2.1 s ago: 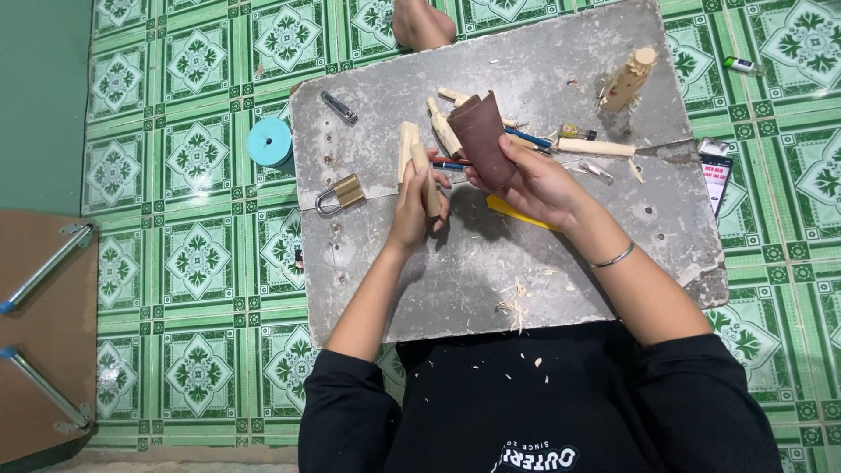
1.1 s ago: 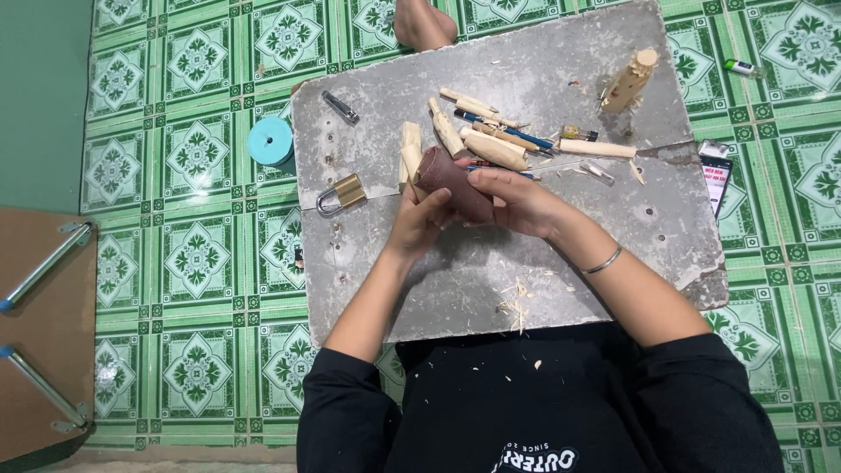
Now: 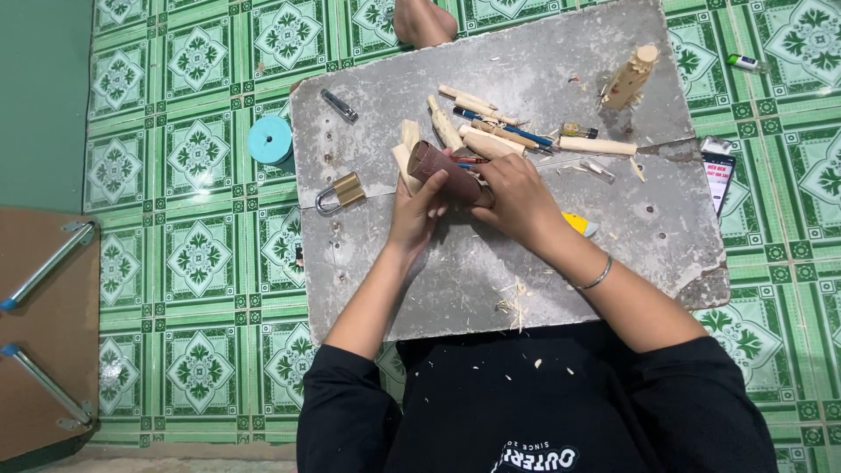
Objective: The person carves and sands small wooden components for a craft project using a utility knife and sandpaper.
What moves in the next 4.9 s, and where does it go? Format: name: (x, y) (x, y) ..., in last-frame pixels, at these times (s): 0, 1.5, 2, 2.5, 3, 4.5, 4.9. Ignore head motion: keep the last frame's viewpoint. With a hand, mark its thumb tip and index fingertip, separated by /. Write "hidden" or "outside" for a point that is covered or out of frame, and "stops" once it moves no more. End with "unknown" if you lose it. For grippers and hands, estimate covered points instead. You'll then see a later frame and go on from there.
brown sandpaper rolled around a wooden core: (445, 175) (444, 162) (442, 165) (428, 158) (428, 164) (463, 182) (464, 181)
short pale wooden dowel: (407, 171) (394, 170) (394, 173) (382, 167) (390, 164) (411, 172) (412, 174)
left hand: (450, 169)/(430, 161) (434, 181)/(419, 176) (431, 170)/(421, 175) (412, 170)/(407, 181) (406, 180)/(412, 178) (461, 197)/(450, 162) (452, 193)/(444, 175)
right hand: (474, 214)/(474, 171) (455, 198)/(463, 160) (453, 203)/(467, 176) (455, 212)/(457, 163) (461, 200)/(454, 170) (488, 193)/(472, 158) (488, 194)/(476, 158)

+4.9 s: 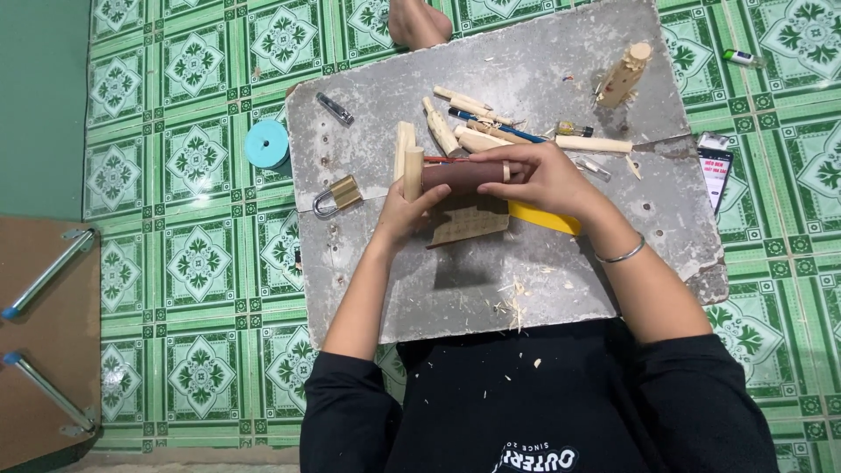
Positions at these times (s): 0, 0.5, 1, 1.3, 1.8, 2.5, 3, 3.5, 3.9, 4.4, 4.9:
brown sandpaper rolled around a wooden core: (464, 181) (459, 187) (451, 181) (444, 184) (442, 178) (451, 174) (441, 165) (442, 165) (475, 139) (466, 155) (454, 185)
short pale wooden dowel: (413, 175) (408, 171) (403, 161) (402, 163) (393, 160) (403, 170) (398, 163) (400, 164) (419, 176) (431, 188) (434, 169)
left hand: (452, 194)/(444, 175) (437, 170)/(433, 178) (414, 158)/(416, 180) (421, 175)/(417, 180) (412, 179)/(409, 173) (444, 181)/(429, 176) (427, 171)/(420, 177) (427, 169)/(416, 180) (394, 157)/(422, 157) (415, 166)/(437, 149) (415, 166)/(432, 145)
right hand: (487, 194)/(475, 158) (482, 194)/(469, 168) (474, 179)/(460, 172) (474, 182)/(461, 184) (471, 198)/(454, 177) (475, 189)/(466, 160) (465, 171)/(457, 158) (463, 181)/(453, 150) (480, 158)/(484, 124) (469, 180)/(474, 139) (461, 204)/(459, 171)

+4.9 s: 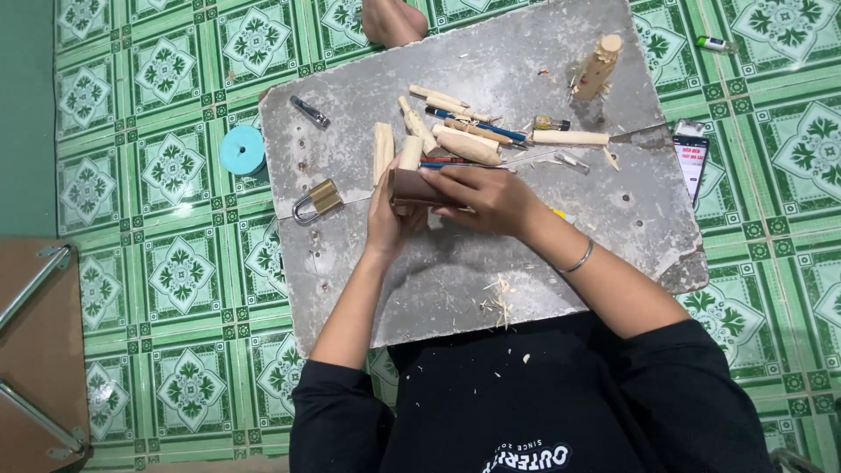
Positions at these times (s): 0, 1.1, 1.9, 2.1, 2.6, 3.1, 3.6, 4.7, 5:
brown sandpaper rolled around a wooden core: (426, 188) (441, 151) (418, 193) (431, 183) (438, 172) (428, 193) (436, 167) (450, 186) (443, 184)
left hand: (388, 170)/(404, 148) (389, 172)/(406, 145) (388, 174)/(406, 144) (388, 171)/(409, 147) (395, 172)/(420, 153) (396, 168)/(418, 142) (388, 172)/(412, 148) (451, 200)/(424, 152) (447, 195)/(421, 150)
right hand: (434, 206)/(429, 174) (451, 175)/(452, 141) (430, 212)/(426, 179) (436, 199)/(433, 167) (445, 191)/(444, 157) (442, 211)/(437, 182) (441, 190)/(444, 141) (455, 219)/(468, 192) (452, 217)/(456, 187)

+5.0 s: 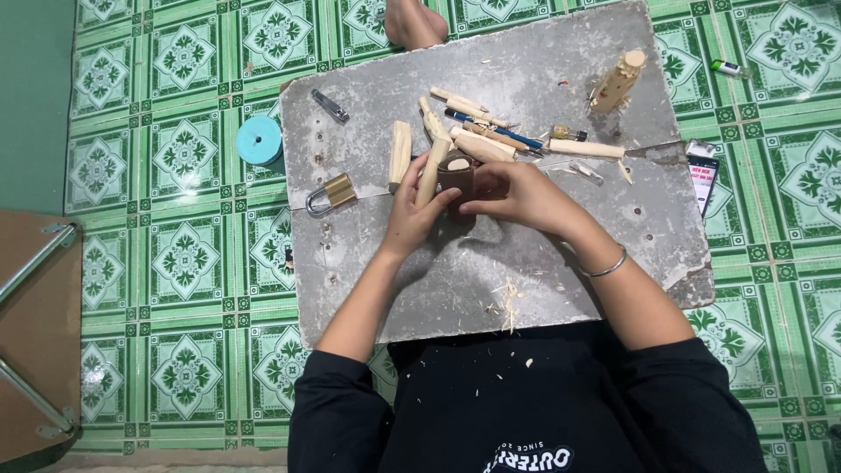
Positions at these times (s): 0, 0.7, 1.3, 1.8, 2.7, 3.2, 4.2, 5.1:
brown sandpaper rolled around a wooden core: (457, 183) (453, 190) (448, 194) (445, 200) (466, 169) (463, 169) (443, 194) (501, 130)
left hand: (460, 193)/(437, 147) (453, 188)/(431, 145) (441, 189)/(438, 156) (441, 186)/(440, 156) (426, 175)/(440, 151) (416, 174)/(437, 146) (420, 178)/(442, 157) (413, 171)/(435, 149)
right hand: (465, 215)/(469, 186) (481, 205)/(464, 179) (451, 205)/(437, 206) (450, 209)/(437, 204) (471, 175)/(456, 167) (474, 181)/(456, 168) (454, 208)/(432, 195) (494, 149)/(512, 107)

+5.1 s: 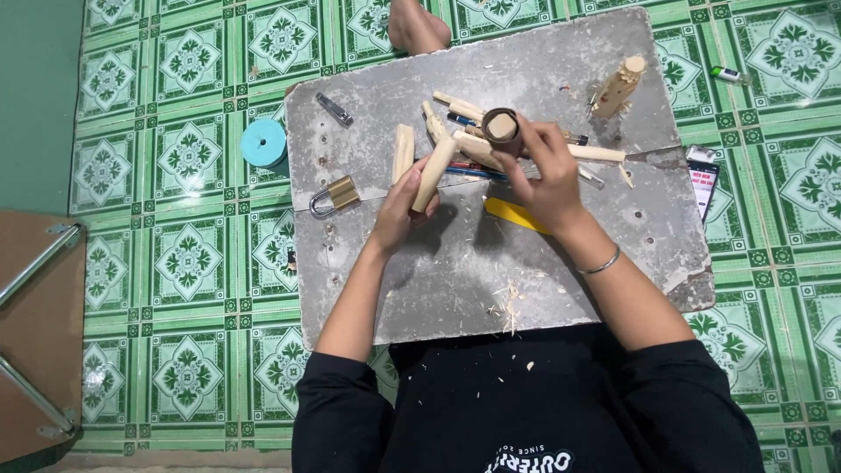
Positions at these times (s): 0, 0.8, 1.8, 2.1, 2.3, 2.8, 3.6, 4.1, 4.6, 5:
brown sandpaper rolled around a wooden core: (503, 133) (454, 181) (509, 124) (486, 142) (460, 157) (458, 161) (446, 182) (464, 156) (436, 188) (434, 193)
short pale wooden dowel: (434, 175) (435, 178) (445, 180) (446, 171) (443, 178) (442, 177) (444, 165) (443, 178) (443, 162) (446, 157)
left hand: (415, 173)/(438, 152) (417, 174)/(441, 156) (429, 179)/(449, 159) (430, 178)/(444, 157) (431, 178)/(448, 159) (427, 176)/(447, 160) (426, 181)/(452, 178) (431, 181)/(448, 155) (422, 179)/(442, 183) (422, 180)/(438, 179)
right hand: (495, 151)/(514, 110) (447, 197)/(450, 163) (499, 138)/(516, 100) (479, 157)/(488, 120) (462, 176)/(471, 140) (457, 182)/(468, 145) (449, 200)/(453, 162) (462, 179)/(474, 140) (435, 211)/(441, 170) (439, 210)/(445, 171)

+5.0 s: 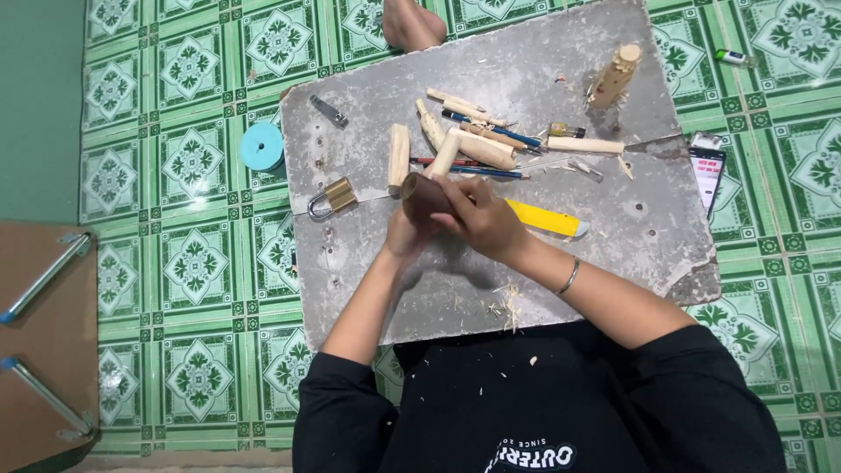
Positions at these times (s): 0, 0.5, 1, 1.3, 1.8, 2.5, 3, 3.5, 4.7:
brown sandpaper rolled around a wooden core: (428, 200) (508, 122) (469, 153) (450, 169) (445, 175) (432, 198) (451, 169) (439, 184) (446, 188)
short pale wooden dowel: (440, 163) (447, 178) (449, 191) (442, 200) (435, 192) (435, 176) (436, 190) (433, 188) (421, 163)
left hand: (418, 187)/(434, 185) (432, 192)/(449, 169) (434, 185)/(445, 157) (429, 188)/(450, 174) (421, 182)/(442, 189) (417, 183)/(443, 187) (423, 181)/(447, 180) (418, 180)/(440, 195) (442, 193)/(434, 180)
right hand: (434, 216)/(438, 177) (503, 139)/(513, 105) (466, 172)/(475, 131) (447, 193)/(456, 150) (444, 196)/(450, 158) (431, 218)/(436, 180) (448, 192)/(458, 153) (441, 204)/(446, 167) (449, 202)/(442, 173)

